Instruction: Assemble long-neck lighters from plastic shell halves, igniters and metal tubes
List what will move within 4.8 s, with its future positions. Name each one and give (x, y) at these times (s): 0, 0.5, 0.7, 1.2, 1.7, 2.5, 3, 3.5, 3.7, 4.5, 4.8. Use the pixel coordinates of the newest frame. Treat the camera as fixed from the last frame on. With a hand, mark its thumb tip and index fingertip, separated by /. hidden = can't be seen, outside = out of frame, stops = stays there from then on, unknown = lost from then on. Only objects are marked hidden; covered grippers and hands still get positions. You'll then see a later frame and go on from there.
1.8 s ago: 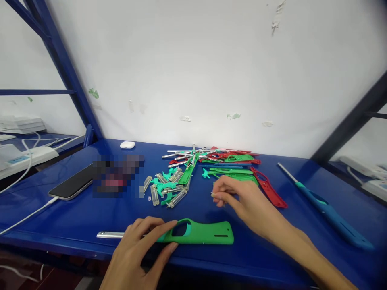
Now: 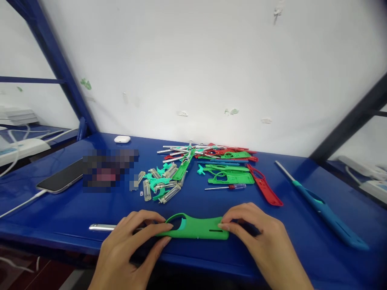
small screwdriver with red and purple handle: (229, 188) (229, 188) (229, 188) (229, 188) (229, 188) (229, 188) (229, 188) (231, 194) (234, 202) (292, 209) (270, 211)
right hand: (220, 218)/(224, 230) (218, 220)/(223, 229) (219, 219)/(222, 227) (222, 217)/(224, 226) (229, 219)/(222, 226) (228, 225)/(217, 227) (235, 219)/(224, 218) (241, 194)/(237, 192) (244, 195)/(242, 194) (322, 202)/(295, 208) (284, 201)/(267, 208)

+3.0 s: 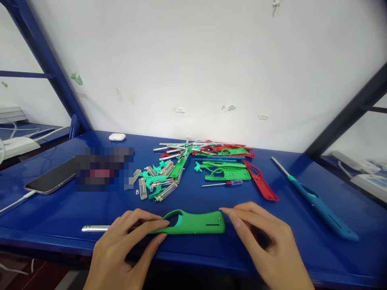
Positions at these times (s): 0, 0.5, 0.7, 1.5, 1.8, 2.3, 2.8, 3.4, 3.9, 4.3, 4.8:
small screwdriver with red and purple handle: (226, 184) (227, 190) (231, 198) (287, 204) (266, 206) (254, 206) (252, 206) (227, 199) (230, 201) (232, 198) (231, 197)
right hand: (231, 215)/(220, 214) (238, 190)/(234, 188) (240, 191)/(239, 191) (317, 196)/(290, 203) (279, 196)/(263, 203) (264, 197)/(255, 204) (258, 197)/(251, 206) (231, 199)/(225, 182) (233, 200)/(240, 189) (237, 193)/(239, 179) (235, 194)/(233, 175)

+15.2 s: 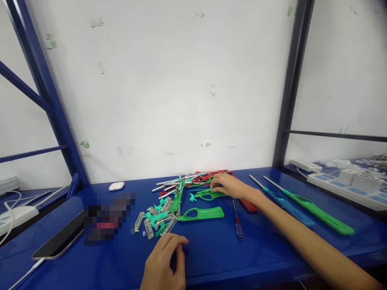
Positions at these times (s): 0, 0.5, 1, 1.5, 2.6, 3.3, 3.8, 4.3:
green plastic shell half: (210, 193) (212, 193) (211, 194) (206, 189) (194, 240) (198, 236) stops
left hand: (178, 243)/(187, 245) (180, 242)/(188, 245) (189, 231)/(197, 231) (198, 240)/(206, 233) (173, 242)/(174, 237) (169, 246)/(172, 232) stops
right hand: (210, 192)/(206, 185) (207, 188)/(204, 181) (204, 187)/(202, 178) (207, 196)/(203, 189) (193, 245)/(200, 242) (178, 180)/(180, 174) unknown

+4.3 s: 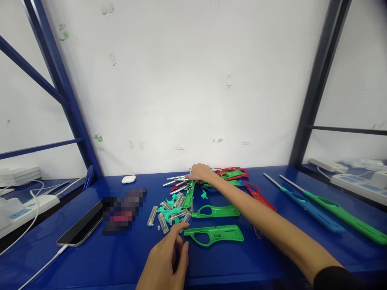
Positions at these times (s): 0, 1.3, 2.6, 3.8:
metal tube with teal collar: hidden (203, 150) (213, 160) (205, 169)
left hand: (186, 241)/(189, 226) (186, 241)/(189, 228) (181, 236)/(188, 233) (184, 252)/(190, 259)

